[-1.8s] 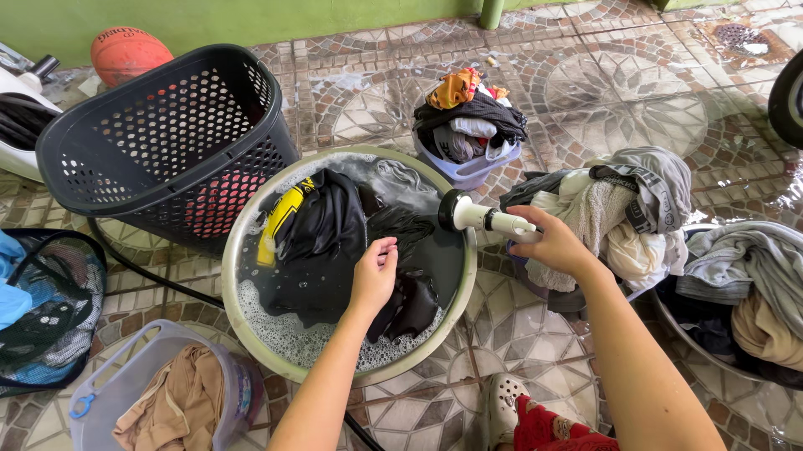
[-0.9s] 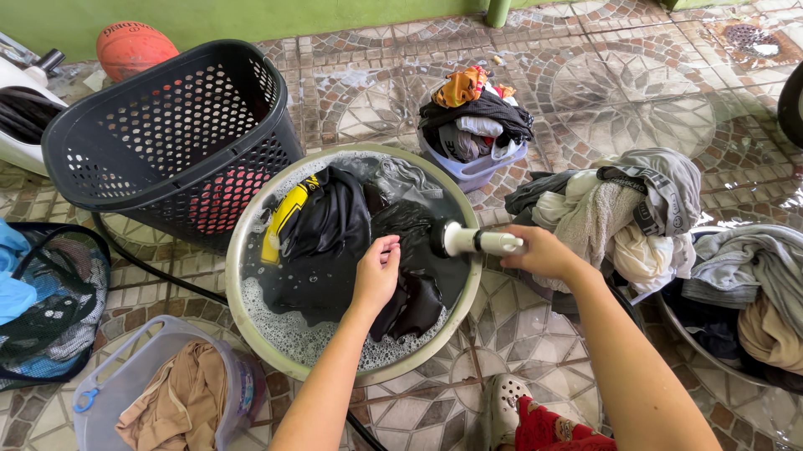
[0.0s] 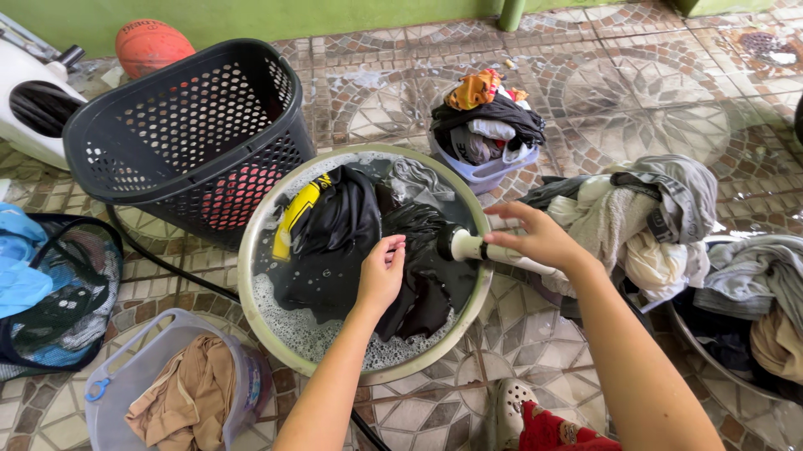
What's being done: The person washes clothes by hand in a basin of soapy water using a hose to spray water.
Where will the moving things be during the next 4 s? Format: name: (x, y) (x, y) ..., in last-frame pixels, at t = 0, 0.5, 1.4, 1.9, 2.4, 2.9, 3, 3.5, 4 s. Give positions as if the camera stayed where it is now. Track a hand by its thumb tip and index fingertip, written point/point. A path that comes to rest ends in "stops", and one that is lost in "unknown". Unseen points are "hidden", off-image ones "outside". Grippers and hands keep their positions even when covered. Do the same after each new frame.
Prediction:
grey underwear: (420, 182) (420, 182) (412, 207) (388, 196) (371, 233) (363, 270) (361, 264) (356, 271) (366, 274)
left hand: (403, 249)/(403, 238) (370, 246)/(371, 235) (370, 287)/(357, 260) (375, 275)/(360, 250) (335, 263)/(342, 265) (274, 297)/(289, 291) (283, 295)/(287, 278) (336, 311)/(319, 261) (344, 303)/(347, 265)
right hand: (487, 240)/(487, 213) (422, 191)/(414, 175) (393, 189)/(403, 182) (352, 133)/(350, 143) (349, 176)/(350, 160) (432, 249)/(409, 238) (419, 247)/(405, 227) (386, 288)/(366, 247) (401, 293)/(371, 272)

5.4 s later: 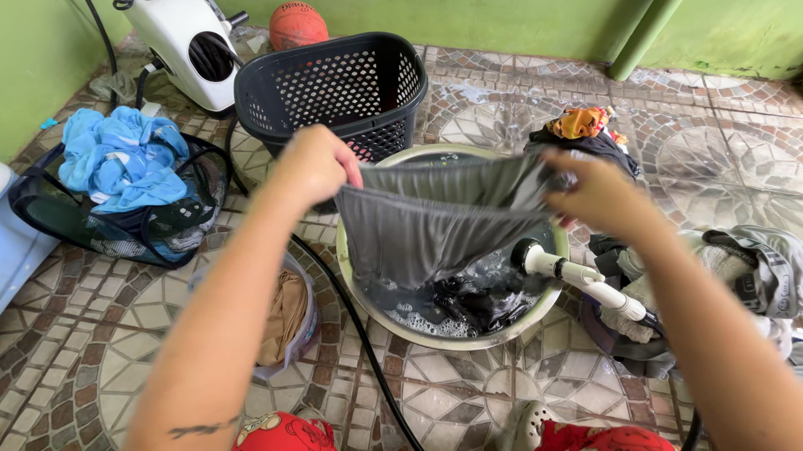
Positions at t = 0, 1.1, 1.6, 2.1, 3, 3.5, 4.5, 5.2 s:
grey underwear: (433, 219) (429, 254) (453, 249) (461, 231) (445, 256) (442, 260) (458, 228) (444, 267)
left hand: (332, 176)/(360, 176) (415, 260)/(417, 234) (435, 257)/(432, 243) (391, 253)/(385, 231) (400, 270)/(391, 228) (420, 273)/(407, 254) (371, 247)/(380, 202) (473, 221)/(473, 190)
right hand: (550, 201)/(547, 153) (430, 278)/(432, 235) (453, 205)/(443, 198) (549, 186)/(529, 181) (509, 268)/(499, 224) (469, 284)/(458, 249) (531, 242)/(530, 180) (445, 240)/(452, 188)

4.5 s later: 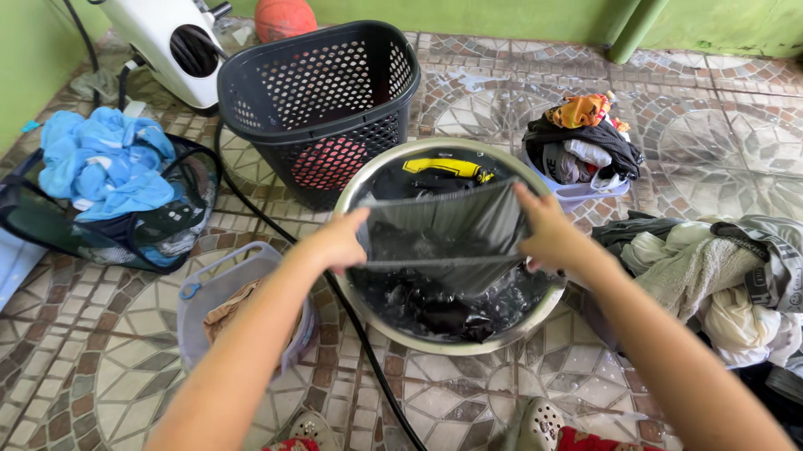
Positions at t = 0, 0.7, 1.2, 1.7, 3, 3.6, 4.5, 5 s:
grey underwear: (445, 234) (431, 279) (427, 240) (431, 256) (451, 235) (421, 260) (450, 218) (423, 246)
left hand: (356, 257)/(364, 208) (459, 231)/(459, 196) (433, 308)/(411, 242) (412, 297)/(412, 281) (400, 256)/(398, 242) (395, 277)/(393, 262) (456, 216)/(453, 198) (410, 271)/(412, 240)
right hand: (521, 247)/(519, 182) (431, 249)/(437, 194) (432, 266)/(434, 240) (430, 277)/(434, 270) (494, 228)/(497, 204) (452, 277)/(439, 239) (425, 259)/(432, 219) (445, 258)/(442, 221)

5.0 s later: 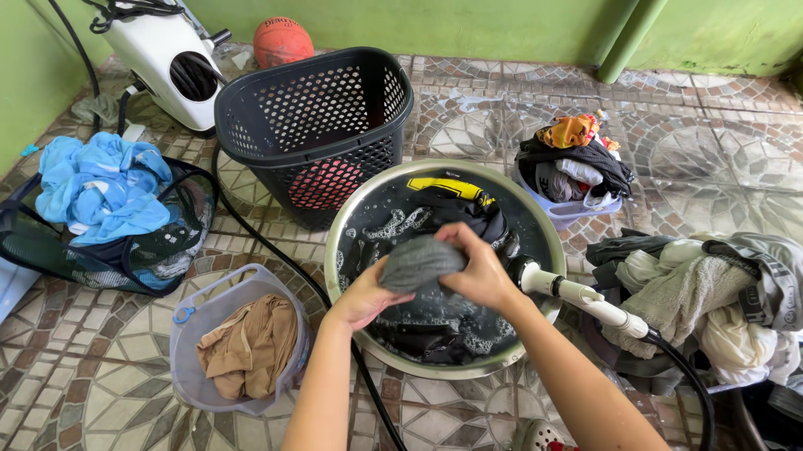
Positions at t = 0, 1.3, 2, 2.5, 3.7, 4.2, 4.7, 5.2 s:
grey underwear: (422, 263) (438, 250) (436, 298) (430, 266) (454, 260) (421, 271) (346, 160) hidden
left hand: (408, 288)/(411, 257) (443, 261)/(434, 222) (446, 293)/(443, 308) (448, 275)/(452, 277) (477, 288)/(463, 289) (427, 286)/(408, 258) (335, 250)/(304, 226) (333, 243)/(324, 227)
right hand: (444, 276)/(440, 238) (451, 233)/(431, 219) (437, 280)/(433, 281) (446, 249)/(434, 236) (441, 259)/(452, 255) (418, 264)/(419, 241) (363, 138)/(369, 142) (371, 130)/(367, 127)

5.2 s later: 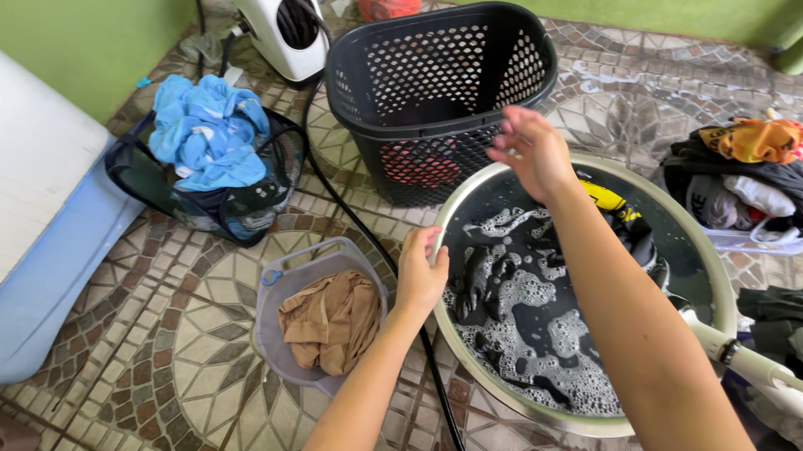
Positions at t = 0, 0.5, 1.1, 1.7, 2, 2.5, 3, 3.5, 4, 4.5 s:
black garment with yellow print: (615, 219) (590, 224) (562, 253) (553, 297) (561, 302) (534, 300) (602, 320) (682, 286) (609, 318) (612, 344)
left hand: (445, 247)/(439, 228) (549, 326)/(504, 261) (479, 288)/(473, 268) (532, 264)/(526, 262) (548, 321)/(509, 268) (505, 300)/(478, 263) (499, 341)/(495, 285) (492, 259)/(485, 264) (529, 240)/(539, 222) (587, 274)/(602, 244)
right hand: (517, 120)/(508, 113) (553, 226)/(572, 194) (535, 308)/(541, 261) (524, 313)/(513, 310) (554, 323)/(550, 258) (540, 301)/(540, 280) (629, 238)/(615, 236) (760, 190)/(736, 201) (586, 294)/(588, 264) (590, 289)/(582, 298)

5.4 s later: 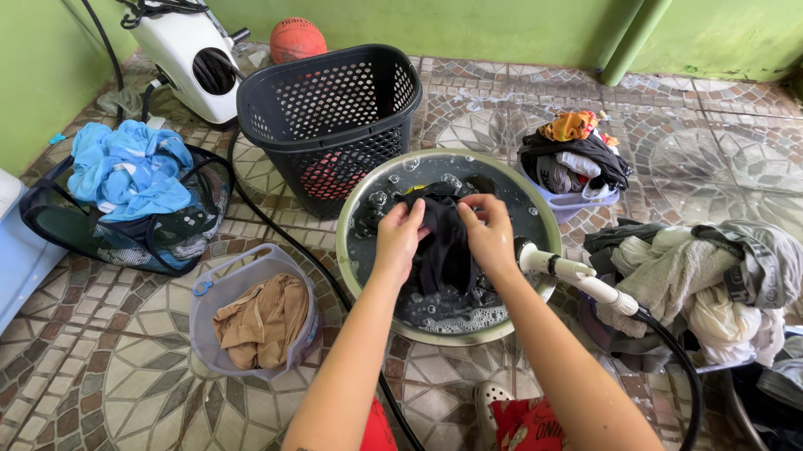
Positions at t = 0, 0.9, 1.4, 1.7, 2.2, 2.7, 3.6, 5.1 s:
black garment with yellow print: (439, 238) (429, 234) (438, 240) (416, 234) (436, 232) (418, 245) (426, 245) (409, 250)
left hand: (420, 201)/(426, 210) (394, 205)/(404, 216) (398, 247)/(401, 233) (375, 223)/(385, 220) (410, 259)/(395, 233) (364, 229)/(372, 220) (387, 248)/(389, 230) (374, 210)/(374, 211)
right hand: (463, 208)/(466, 205) (464, 205)/(467, 208) (480, 188)/(483, 192) (428, 247)/(441, 206) (478, 202)/(471, 197) (455, 233)/(455, 220) (456, 214)/(450, 205) (439, 261)/(435, 241)

